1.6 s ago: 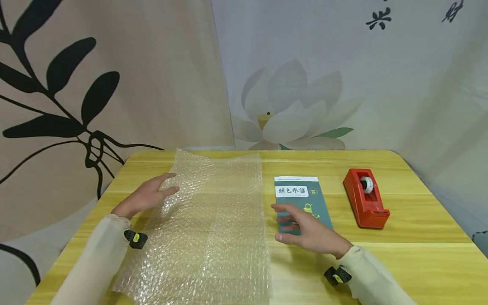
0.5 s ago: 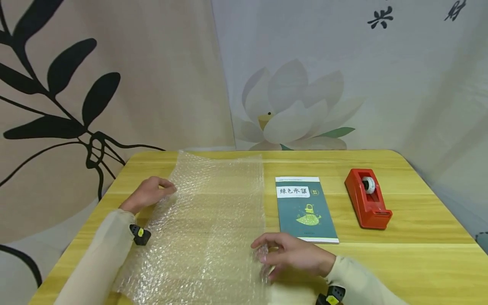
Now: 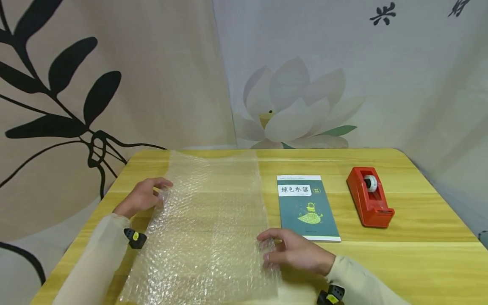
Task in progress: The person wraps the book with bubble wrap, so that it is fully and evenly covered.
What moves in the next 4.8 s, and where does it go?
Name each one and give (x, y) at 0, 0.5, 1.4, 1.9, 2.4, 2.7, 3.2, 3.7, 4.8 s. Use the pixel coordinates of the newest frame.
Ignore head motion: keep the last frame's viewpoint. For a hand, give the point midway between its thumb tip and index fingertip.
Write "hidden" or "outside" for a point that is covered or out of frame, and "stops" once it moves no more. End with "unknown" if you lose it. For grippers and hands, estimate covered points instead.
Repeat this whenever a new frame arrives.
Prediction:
clear bubble wrap sheet: (210, 220) (206, 221) (205, 218) (205, 219) (193, 203) stops
left hand: (164, 195) (155, 206) (150, 215) (151, 211) (157, 198) (182, 195) (212, 196) (228, 194) (254, 188)
right hand: (255, 248) (260, 238) (265, 220) (265, 216) (273, 209) (278, 208) (289, 204) (299, 203) (316, 206)

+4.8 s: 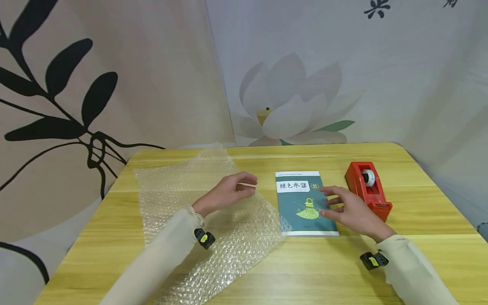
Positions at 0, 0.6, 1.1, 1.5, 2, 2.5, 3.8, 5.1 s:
teal paperback book: (304, 202) (304, 202) (304, 202) (304, 202) (305, 201) (305, 201) (311, 199) (291, 197)
left hand: (252, 185) (272, 185) (278, 183) (279, 183) (281, 183) (282, 181) (292, 187) (266, 186)
right hand: (314, 202) (318, 206) (317, 211) (317, 211) (317, 214) (317, 216) (322, 206) (305, 197)

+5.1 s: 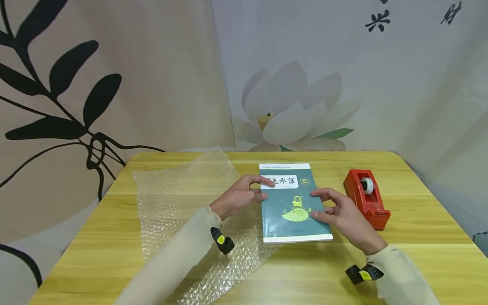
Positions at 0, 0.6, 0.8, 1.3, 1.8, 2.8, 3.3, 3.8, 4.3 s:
teal paperback book: (292, 202) (272, 203) (265, 203) (253, 203) (240, 205) (221, 204) (213, 202) (206, 202) (205, 202)
left hand: (266, 191) (248, 192) (243, 191) (229, 192) (216, 193) (199, 193) (193, 192) (187, 192) (185, 192)
right hand: (305, 203) (288, 208) (283, 209) (269, 211) (256, 213) (237, 214) (229, 213) (221, 213) (216, 211)

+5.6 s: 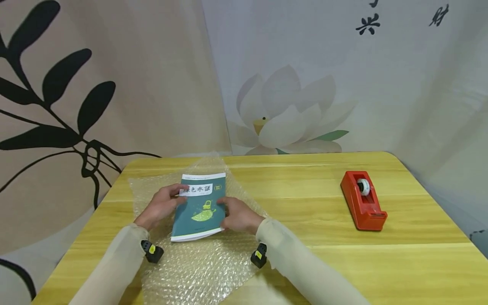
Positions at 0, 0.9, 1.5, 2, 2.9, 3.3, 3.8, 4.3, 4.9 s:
left hand: (184, 192) (184, 194) (183, 195) (182, 197) (179, 197) (179, 200) (172, 211) (160, 243) (172, 263)

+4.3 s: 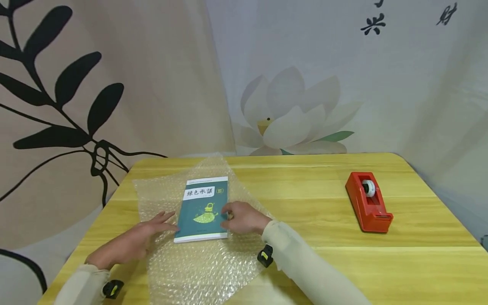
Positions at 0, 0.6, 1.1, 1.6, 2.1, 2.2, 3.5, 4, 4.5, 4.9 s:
clear bubble wrap sheet: (201, 253) (202, 251) (202, 248) (199, 233) (200, 221) (200, 221) (205, 217) stops
left hand: (165, 241) (176, 261) (183, 243) (181, 230) (183, 229) (183, 228) (184, 214) stops
right hand: (217, 220) (216, 221) (217, 220) (219, 221) (224, 217) (224, 217) (235, 220) (225, 220) (212, 238) (212, 241)

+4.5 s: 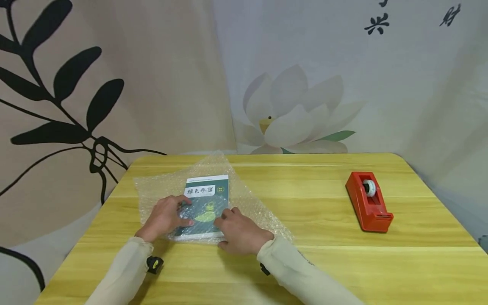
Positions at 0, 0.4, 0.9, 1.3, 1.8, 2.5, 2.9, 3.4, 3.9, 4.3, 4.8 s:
left hand: (189, 214) (188, 214) (186, 213) (188, 214) (194, 181) (194, 163) (196, 162) (199, 176) (200, 186) (201, 189) (201, 192)

